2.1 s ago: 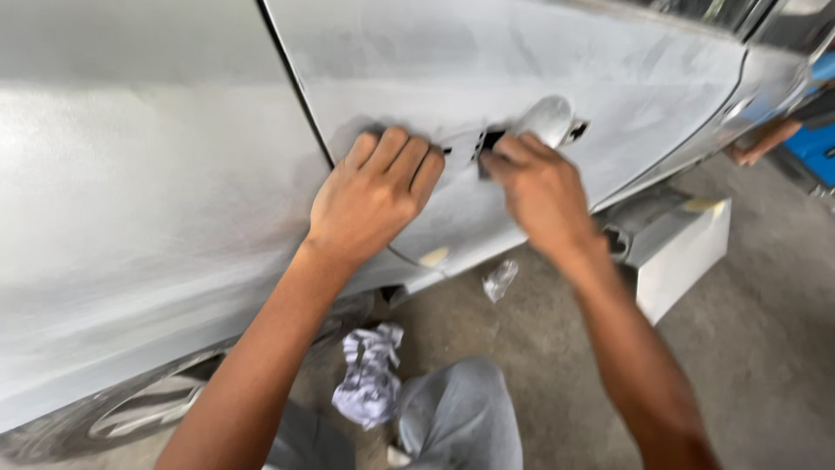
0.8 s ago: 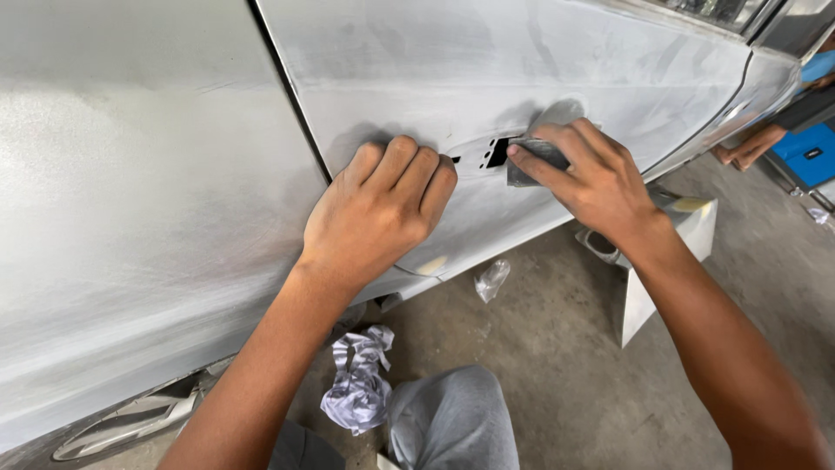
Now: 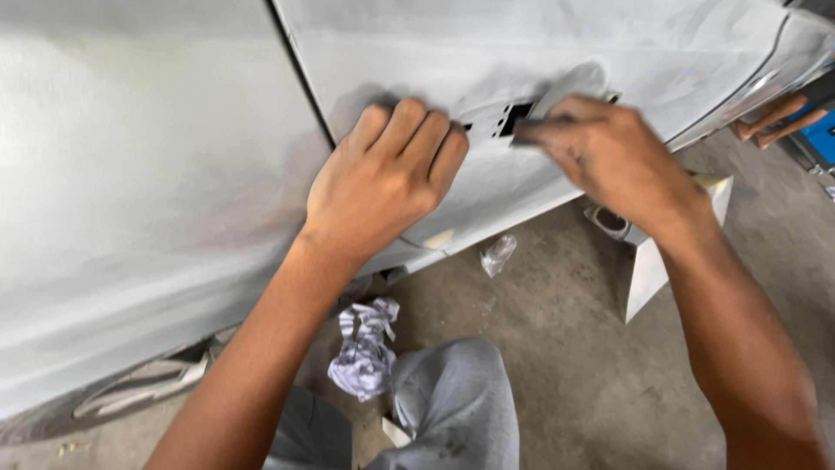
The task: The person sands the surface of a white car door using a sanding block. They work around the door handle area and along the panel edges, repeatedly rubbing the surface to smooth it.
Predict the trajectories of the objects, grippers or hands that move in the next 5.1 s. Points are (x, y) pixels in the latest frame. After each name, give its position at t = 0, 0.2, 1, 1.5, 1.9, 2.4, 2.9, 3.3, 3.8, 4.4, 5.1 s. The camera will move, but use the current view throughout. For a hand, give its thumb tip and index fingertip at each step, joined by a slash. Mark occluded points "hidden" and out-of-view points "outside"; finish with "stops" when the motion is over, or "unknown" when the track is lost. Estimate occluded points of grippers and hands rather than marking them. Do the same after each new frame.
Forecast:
folded gray sandpaper pad: (535, 132) (532, 132) (533, 126) (541, 146) (544, 114) (527, 131) (528, 127) (519, 154) (516, 150) (520, 129) (520, 157)
left hand: (434, 141)/(437, 138) (430, 142)/(436, 138) (432, 145)/(436, 140) (425, 142)/(432, 137) (417, 150)/(431, 131) (433, 141)/(441, 132) (436, 140)/(440, 141) (442, 150)/(447, 139) (442, 140)/(441, 145) (442, 140)/(443, 138) (446, 150)/(446, 149)
right hand: (536, 156)/(513, 146) (529, 160)/(512, 146) (536, 135)/(525, 114) (530, 136)/(524, 124) (530, 107)/(530, 100) (516, 120)/(526, 112) (535, 140)/(533, 110) (526, 139)/(524, 114) (526, 139)/(522, 116) (530, 129)/(525, 109) (535, 137)/(530, 107)

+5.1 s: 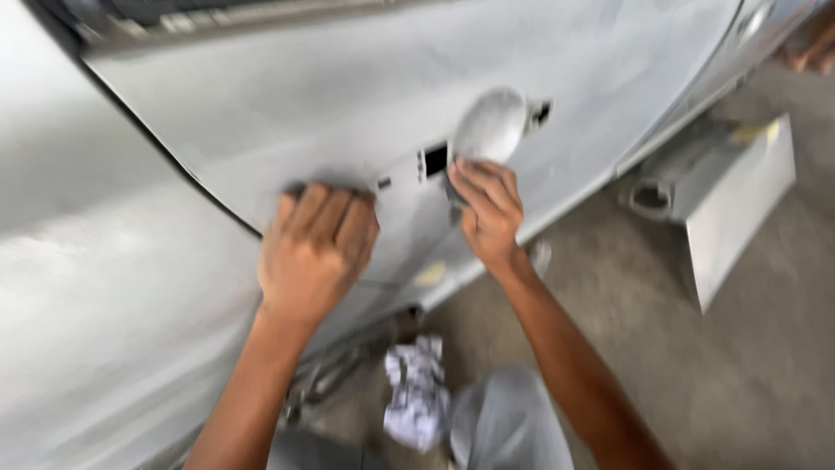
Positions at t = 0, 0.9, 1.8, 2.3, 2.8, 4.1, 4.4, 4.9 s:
folded gray sandpaper pad: (457, 193) (457, 195) (477, 198) (466, 169) (468, 171) (466, 179) stops
right hand: (468, 172)/(449, 151) (470, 184)/(456, 166) stops

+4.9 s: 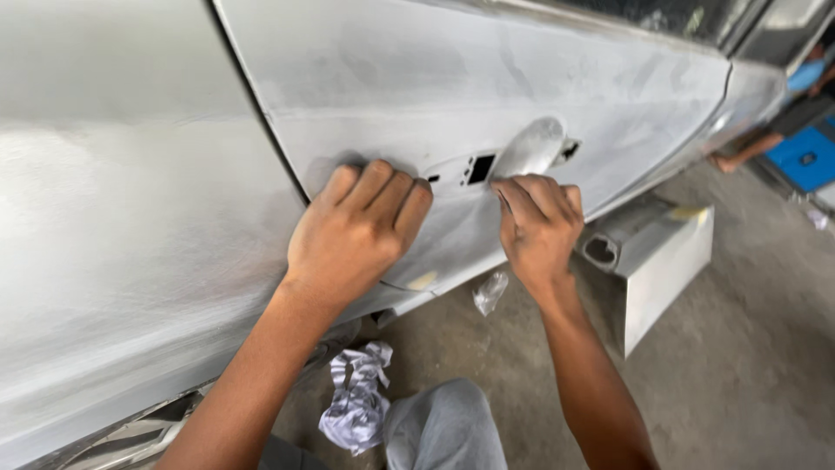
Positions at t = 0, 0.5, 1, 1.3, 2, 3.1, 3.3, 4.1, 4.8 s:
folded gray sandpaper pad: (500, 193) (489, 201) (500, 190) (508, 182) (516, 188) (520, 190) (517, 191) (518, 185) (506, 199)
right hand: (503, 195)/(494, 184) (490, 196)/(488, 188) (498, 189)/(489, 182) (509, 186)/(506, 179) (494, 180)/(503, 176) (494, 172)/(510, 186) (491, 180)/(502, 185) (490, 176)/(502, 182) (482, 181)/(499, 189)

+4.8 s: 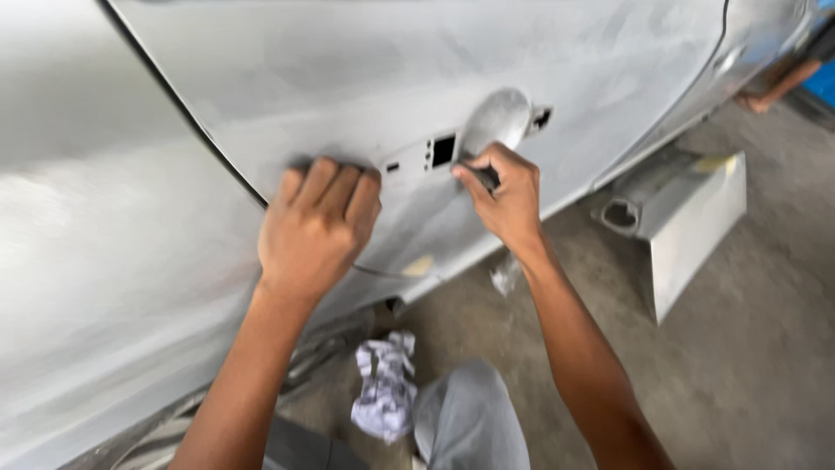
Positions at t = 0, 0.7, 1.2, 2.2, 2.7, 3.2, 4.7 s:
folded gray sandpaper pad: (480, 175) (485, 167) (479, 167) (505, 159) (507, 154) (474, 290) (443, 325)
left hand: (369, 192)/(366, 185) (370, 189)/(367, 185) (370, 193)/(371, 184) (367, 192)/(368, 180) (369, 188)/(367, 185) (469, 308)/(456, 255) (450, 309)/(442, 296)
right hand: (454, 161)/(472, 166) (456, 164)/(473, 165) (462, 162)/(468, 155) (495, 154)/(494, 139) (508, 161)/(512, 150) (473, 282)/(465, 279) (452, 314)/(432, 296)

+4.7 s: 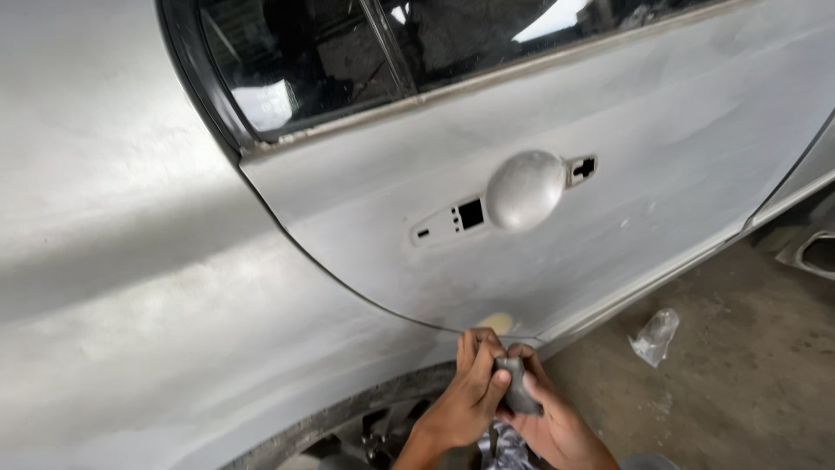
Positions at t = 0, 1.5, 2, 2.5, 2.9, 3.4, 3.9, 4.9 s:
folded gray sandpaper pad: (518, 386) (477, 240) (470, 240) (487, 230) (472, 238) (492, 229) (491, 227) (460, 252)
left hand: (515, 367)/(511, 354) (448, 362)/(459, 356) (451, 361)/(459, 356) (449, 362)/(448, 341) (444, 361)/(435, 314) (449, 364)/(421, 304) (451, 362)/(420, 304) (456, 361)/(427, 306)
right hand: (531, 375)/(512, 356) (457, 246)/(459, 225) (454, 246)/(455, 226) (457, 248)/(454, 233) (453, 241)/(452, 222) (462, 244)/(459, 226) (458, 240)/(453, 222) (440, 252)/(435, 236)

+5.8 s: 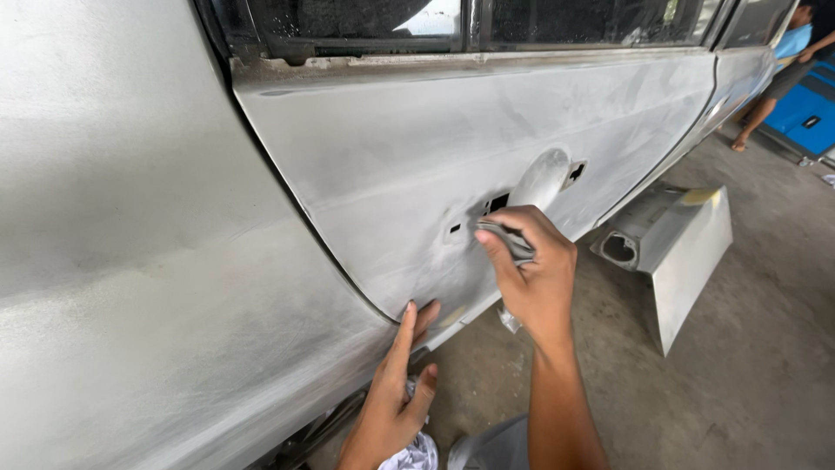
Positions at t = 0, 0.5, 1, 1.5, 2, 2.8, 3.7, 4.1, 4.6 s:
folded gray sandpaper pad: (508, 239) (482, 235) (492, 234) (495, 238) (478, 248) (489, 233) (474, 225) (506, 207) (502, 211)
left hand: (439, 366)/(409, 301) (432, 364)/(414, 300) (431, 365)/(413, 301) (430, 365)/(413, 303) (431, 361)/(409, 307) (439, 374)/(422, 308) (438, 363)/(422, 293) (447, 353)/(428, 287) (446, 346)/(425, 281)
right hand: (484, 234)/(491, 214) (459, 224)/(471, 220) (465, 218)/(480, 226) (468, 216)/(481, 224) (460, 224)/(475, 228) (479, 211)/(489, 214) (473, 199)/(476, 206) (485, 182)/(494, 187) (473, 208)/(472, 203)

